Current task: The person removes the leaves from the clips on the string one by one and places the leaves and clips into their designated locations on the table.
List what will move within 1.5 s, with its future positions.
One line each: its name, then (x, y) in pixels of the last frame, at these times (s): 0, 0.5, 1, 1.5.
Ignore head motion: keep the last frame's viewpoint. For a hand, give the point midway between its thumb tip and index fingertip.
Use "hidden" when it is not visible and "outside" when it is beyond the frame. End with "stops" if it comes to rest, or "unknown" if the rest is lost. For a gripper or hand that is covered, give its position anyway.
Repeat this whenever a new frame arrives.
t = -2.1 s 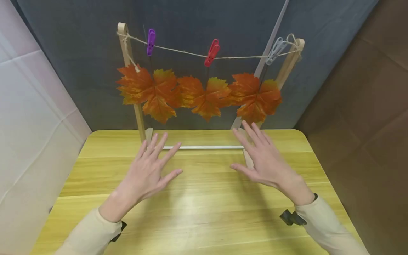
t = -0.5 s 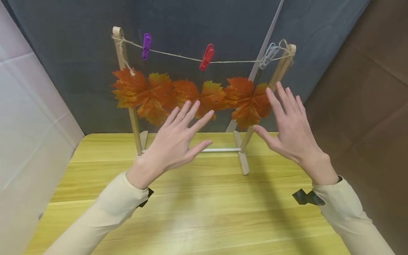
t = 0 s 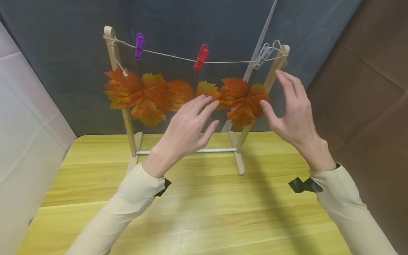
left hand: (209, 112) (219, 100) (229, 90) (236, 80)
right hand: (260, 87) (265, 74) (263, 59) (262, 52)

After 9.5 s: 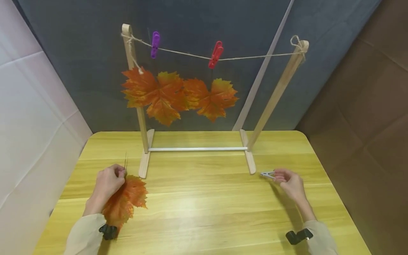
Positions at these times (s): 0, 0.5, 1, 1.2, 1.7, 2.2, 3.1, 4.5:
left hand: (117, 172) (118, 170) (116, 169) (114, 166) (114, 160) (117, 153) (123, 140) (170, 106)
right hand: (266, 176) (261, 177) (263, 177) (264, 174) (267, 162) (266, 152) (256, 132) (242, 87)

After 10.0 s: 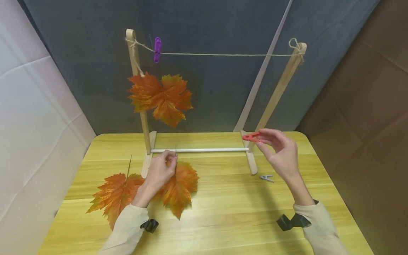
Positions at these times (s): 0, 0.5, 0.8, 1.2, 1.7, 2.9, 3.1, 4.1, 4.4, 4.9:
orange-yellow maple leaf: (177, 186) (176, 188) (175, 191) (174, 194) (172, 196) (169, 197) stops
red clothespin: (252, 137) (264, 150) (267, 159) (272, 170) (272, 181) (271, 190) stops
left hand: (169, 157) (166, 160) (164, 163) (164, 165) (162, 167) (155, 162) (152, 159) (136, 135) (133, 125) (137, 109)
right hand: (249, 138) (259, 152) (263, 161) (267, 173) (268, 182) (267, 189) (268, 186) (260, 148) (255, 136) (242, 117)

